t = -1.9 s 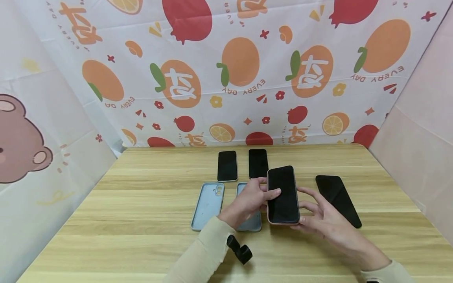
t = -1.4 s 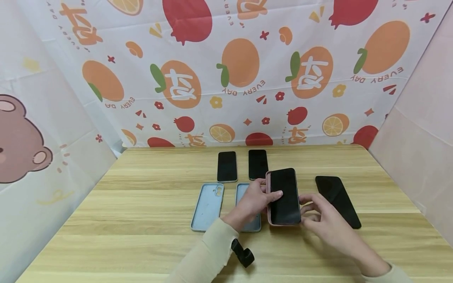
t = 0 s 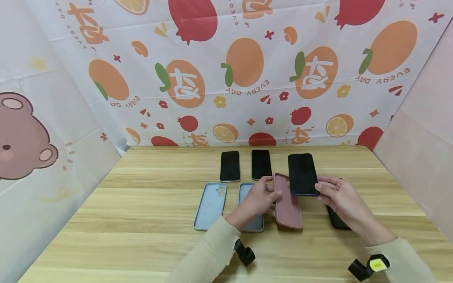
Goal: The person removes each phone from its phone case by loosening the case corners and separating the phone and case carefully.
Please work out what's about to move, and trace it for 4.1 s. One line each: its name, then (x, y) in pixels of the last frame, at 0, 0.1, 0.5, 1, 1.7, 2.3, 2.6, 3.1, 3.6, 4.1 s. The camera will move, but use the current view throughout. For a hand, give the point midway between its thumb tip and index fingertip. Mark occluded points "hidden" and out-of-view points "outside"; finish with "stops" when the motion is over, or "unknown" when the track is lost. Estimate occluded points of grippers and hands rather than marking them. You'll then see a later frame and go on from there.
black smartphone with blue edge: (303, 175) (302, 171) (296, 164) (292, 164) stops
pink phone case: (287, 202) (288, 203) (289, 206) (284, 207) (282, 209) (288, 213) (293, 215) (288, 203) stops
large black smartphone: (339, 216) (339, 216) (339, 216) (339, 216) (339, 216) (339, 216) (339, 216) (339, 216) (347, 206) (348, 208)
black phone case: (339, 218) (339, 218) (339, 218) (339, 218) (339, 218) (339, 218) (339, 218) (339, 218) (346, 208) (348, 209)
left hand: (268, 185) (268, 186) (270, 192) (267, 196) (269, 201) (272, 201) (281, 197) (303, 198) (316, 200) (318, 204)
right hand: (305, 181) (303, 177) (296, 169) (292, 168) (292, 168) (301, 164) (314, 175) (339, 192) (339, 196) (336, 197)

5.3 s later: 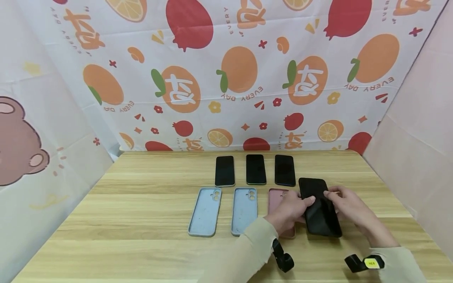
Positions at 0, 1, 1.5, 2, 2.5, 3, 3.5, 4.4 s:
large black smartphone: (320, 207) (305, 217) (302, 219) (302, 217) (296, 211) (292, 205) stops
black phone case: (320, 208) (305, 219) (302, 221) (302, 219) (296, 212) (292, 206) stops
left hand: (302, 199) (291, 206) (289, 206) (288, 205) (280, 199) (275, 195) stops
right hand: (315, 192) (299, 188) unknown

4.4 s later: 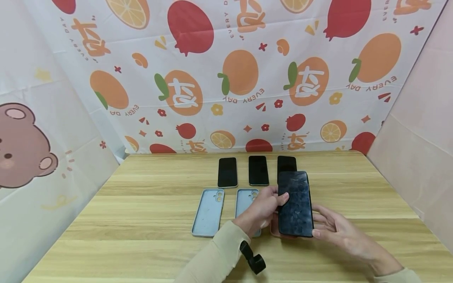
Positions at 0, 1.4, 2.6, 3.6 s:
large black smartphone: (295, 204) (297, 199) (310, 198) hidden
left hand: (278, 193) (281, 192) (287, 194) unknown
right hand: (299, 217) (302, 210) (315, 207) unknown

